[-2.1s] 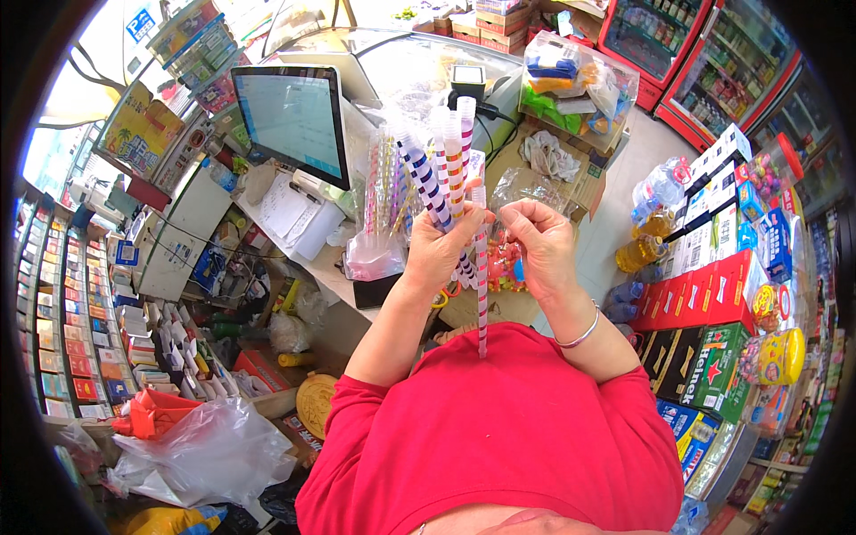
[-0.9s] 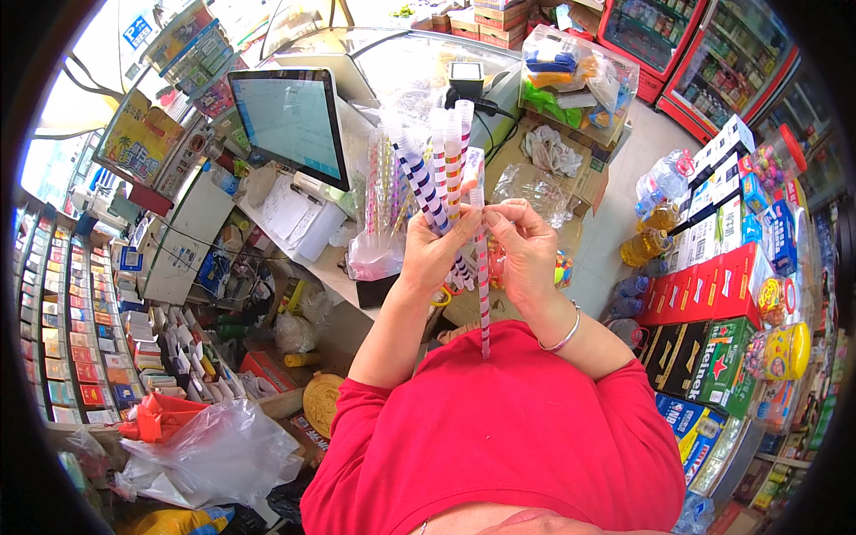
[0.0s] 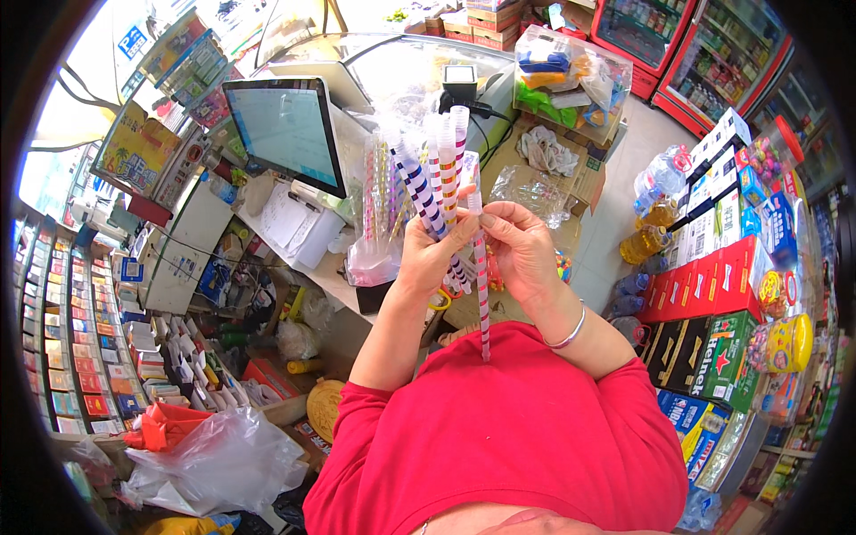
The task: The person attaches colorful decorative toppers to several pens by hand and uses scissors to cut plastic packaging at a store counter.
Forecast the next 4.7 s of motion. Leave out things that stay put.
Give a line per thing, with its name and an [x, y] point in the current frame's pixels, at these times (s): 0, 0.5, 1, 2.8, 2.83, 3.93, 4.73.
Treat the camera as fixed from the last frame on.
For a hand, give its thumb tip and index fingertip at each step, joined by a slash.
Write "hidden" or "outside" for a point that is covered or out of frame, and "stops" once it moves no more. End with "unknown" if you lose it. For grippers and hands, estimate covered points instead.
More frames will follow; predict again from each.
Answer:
bunch of striped plastic pens: [441, 207] [441, 209] [436, 205] [438, 242] [442, 246] [415, 293] [438, 268]
light pink striped pen: [481, 274] [479, 274] [477, 276] [522, 217] [506, 217] [412, 279] [449, 250]
clear bag of colorful toppers: [527, 231] [527, 231] [527, 231] [527, 231] [527, 231] [531, 232] [540, 253]
left hand: [474, 222]/[469, 189] [471, 222]/[467, 192] [472, 220]/[466, 188] [463, 238]/[463, 219] [465, 247]/[465, 227] [443, 289]/[437, 275] [468, 279]/[459, 252]
right hand: [490, 218]/[488, 209] [485, 217]/[487, 215] [484, 213]/[481, 214] [522, 274]/[514, 276] [512, 282]/[507, 285] [553, 219]/[553, 220] [550, 242]/[543, 233]

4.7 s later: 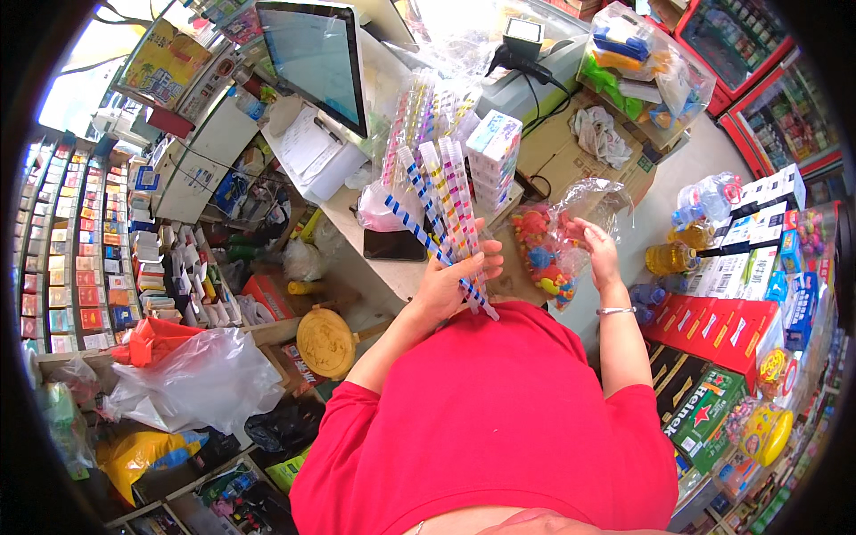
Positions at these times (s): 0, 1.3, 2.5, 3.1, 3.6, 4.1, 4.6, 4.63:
bunch of striped plastic pens: [449, 234] [334, 294] [347, 289] [356, 271] [371, 239] [501, 285] [581, 389] [584, 391]
light pink striped pen: [467, 218] [331, 273] [346, 269] [365, 259] [381, 218] [535, 305] [596, 416] [597, 419]
scissors with red and yellow handles: [450, 242] [450, 242] [450, 242] [445, 243] [523, 322] [568, 375] [635, 451] [636, 451]
left hand: [478, 255]/[478, 222] [359, 285]/[354, 275] [377, 286]/[370, 272] [390, 284]/[386, 269] [386, 253]/[397, 241] [509, 317]/[512, 315] [572, 415]/[568, 411] [574, 419]/[569, 414]
right hand: [578, 233]/[573, 220] [588, 235]/[589, 223] [549, 223]/[541, 197] [461, 260]/[466, 246] [523, 343]/[531, 338] [546, 385]/[561, 380] [616, 472]/[647, 462] [617, 476]/[651, 465]

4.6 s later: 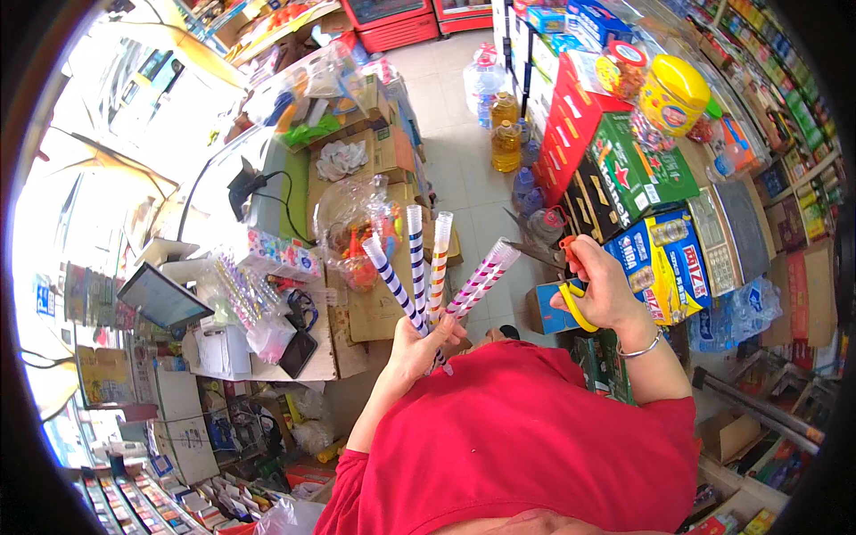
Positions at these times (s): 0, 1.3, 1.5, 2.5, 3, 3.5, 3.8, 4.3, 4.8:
bunch of striped plastic pens: [428, 294] [479, 269] [483, 271] [482, 277] [462, 287] [326, 402] [314, 404] [292, 373] [282, 382]
light pink striped pen: [475, 294] [520, 286] [523, 287] [523, 288] [479, 269] [315, 383] [308, 391] [290, 363] hidden
scissors with red and yellow handles: [562, 267] [613, 266] [617, 269] [612, 249] [581, 227] [412, 320] [363, 329] [344, 335] [320, 329]
left hand: [448, 316]/[452, 318] [499, 297]/[495, 309] [501, 298]/[499, 311] [498, 303]/[494, 305] [473, 311]/[469, 310] [335, 390]/[344, 382] [322, 386]/[326, 384] [303, 362]/[305, 362] [295, 372]/[295, 371]
right hand: [547, 303]/[566, 256] [597, 302]/[620, 267] [598, 302]/[624, 273] [595, 279]/[607, 252] [582, 232]/[565, 237] [422, 334]/[437, 316] [376, 337]/[382, 320] [360, 338]/[356, 325] [335, 332]/[329, 321]

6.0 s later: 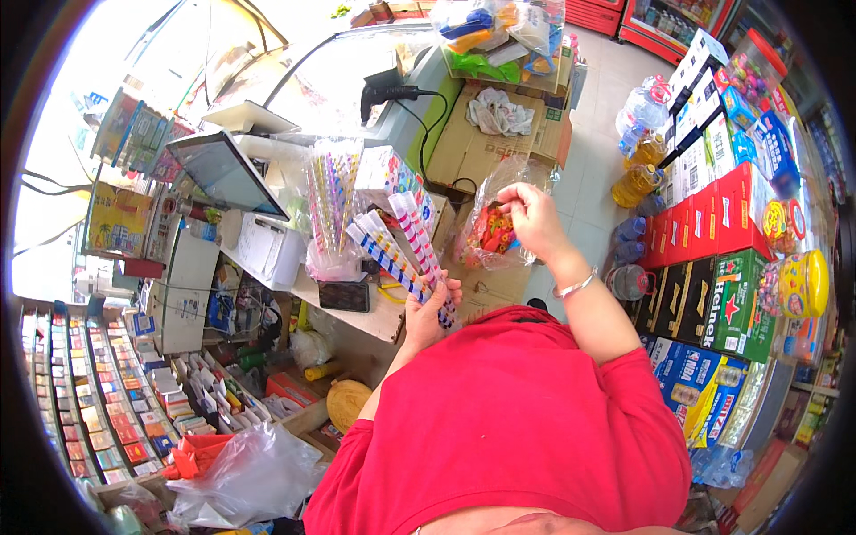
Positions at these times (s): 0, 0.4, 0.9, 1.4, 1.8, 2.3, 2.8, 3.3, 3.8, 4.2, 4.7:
bunch of striped plastic pens: [408, 266] [387, 286] [385, 286] [448, 233] [439, 233] [440, 239] [333, 233] [342, 244] [352, 248] [358, 247] [372, 252]
light pink striped pen: [428, 251] [401, 270] [395, 275] [471, 219] [458, 215] [479, 219] [510, 239] [514, 244] [517, 265] [522, 269] [521, 276]
red smiley topper with antennae: hidden hidden [512, 222] [498, 224] [479, 230] [476, 252] [382, 214] [392, 220] [402, 227] [409, 228] [428, 235]
left hand: [442, 282]/[443, 272] [421, 297]/[420, 286] [417, 297]/[418, 285] [476, 254]/[479, 236] [469, 252]/[472, 233] [476, 257]/[482, 252] [398, 228]/[389, 223] [406, 235]/[400, 232] [414, 245]/[404, 244] [416, 248]/[408, 249] [428, 252]/[424, 252]
right hand: [510, 206]/[501, 201] [491, 228]/[492, 230] [518, 203]/[516, 200] [527, 232]/[524, 229] [499, 254]/[503, 253] [483, 228]/[480, 222] [503, 243]/[499, 226] [507, 247]/[504, 230] [504, 263]/[496, 261] [504, 262]/[505, 262] [505, 268]/[507, 269]

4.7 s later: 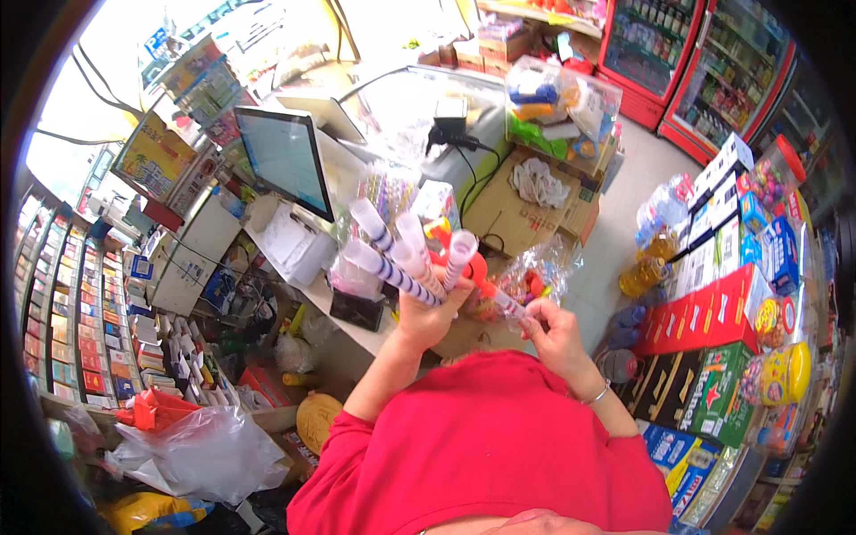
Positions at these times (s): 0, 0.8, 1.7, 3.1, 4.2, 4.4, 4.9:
bunch of striped plastic pens: [419, 272] [435, 257] [449, 273] [466, 253] [442, 255] [440, 259] [450, 253]
light pink striped pen: [538, 326] [522, 307] [526, 313] [585, 329] [581, 327] [573, 331] [569, 329]
red smiley topper with antennae: [472, 270] [476, 264] [486, 272] [515, 259] [499, 255] [497, 258] [503, 251]
left hand: [468, 285]/[465, 284] [474, 283]/[472, 278] [488, 293]/[481, 291] [513, 278]/[510, 277] [500, 278]/[493, 272] [499, 283]/[490, 276] [501, 283]/[499, 274]
right hand: [525, 316]/[526, 318] [515, 309]/[520, 307] [519, 313]/[529, 317] [545, 296]/[555, 293] [541, 300]/[542, 281] [539, 301]/[533, 288] [537, 292]/[524, 291]

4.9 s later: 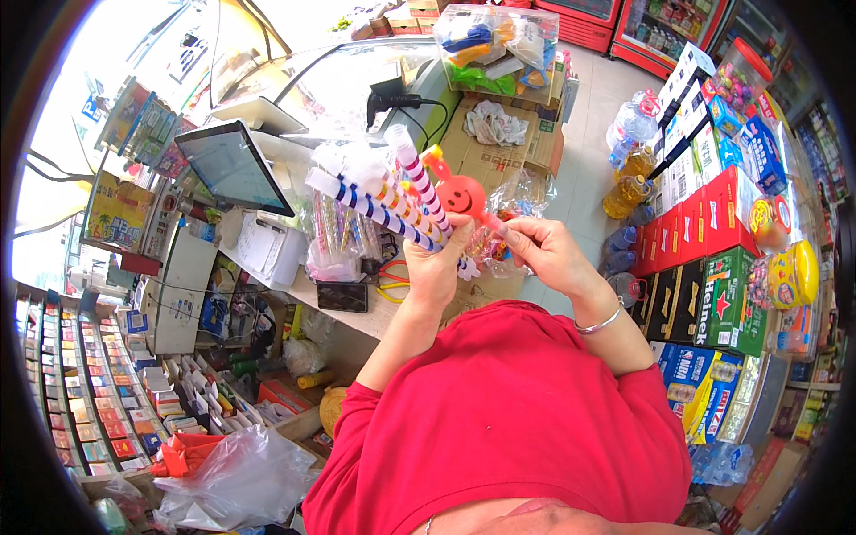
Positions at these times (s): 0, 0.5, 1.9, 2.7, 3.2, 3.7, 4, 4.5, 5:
bunch of striped plastic pens: [407, 213] [452, 226] [385, 253] [392, 254] [400, 251] [433, 236] [461, 240] [418, 255] [445, 238]
light pink striped pen: [551, 262] [505, 240] [426, 260] [431, 259] [437, 261] [458, 250] [479, 266] [458, 256] [473, 252]
clear bag of colorful toppers: [511, 222] [511, 222] [504, 234] [506, 238] [508, 246] [495, 272] stops
red smiley topper with antennae: [461, 197] [478, 126] [375, 152] [384, 155] [388, 153] [406, 128] [443, 137] [412, 140] [437, 131]
pink topper with antennae: hidden hidden hidden hidden hidden [541, 245] [510, 263] [477, 267] [496, 263]
left hand: [467, 230]/[462, 221] [487, 251]/[498, 247] [442, 280]/[440, 257] [449, 283]/[449, 260] [452, 280]/[450, 258] [478, 265]/[476, 240] [500, 282]/[492, 247] [478, 282]/[471, 257] [489, 280]/[478, 242]
right hand: [506, 230]/[494, 233] [493, 189]/[483, 176] [484, 246]/[484, 236] [483, 250]/[484, 236] [504, 240]/[506, 236] [578, 205]/[570, 211] [534, 200]/[525, 211] [512, 197]/[501, 209] [461, 258]/[459, 235]

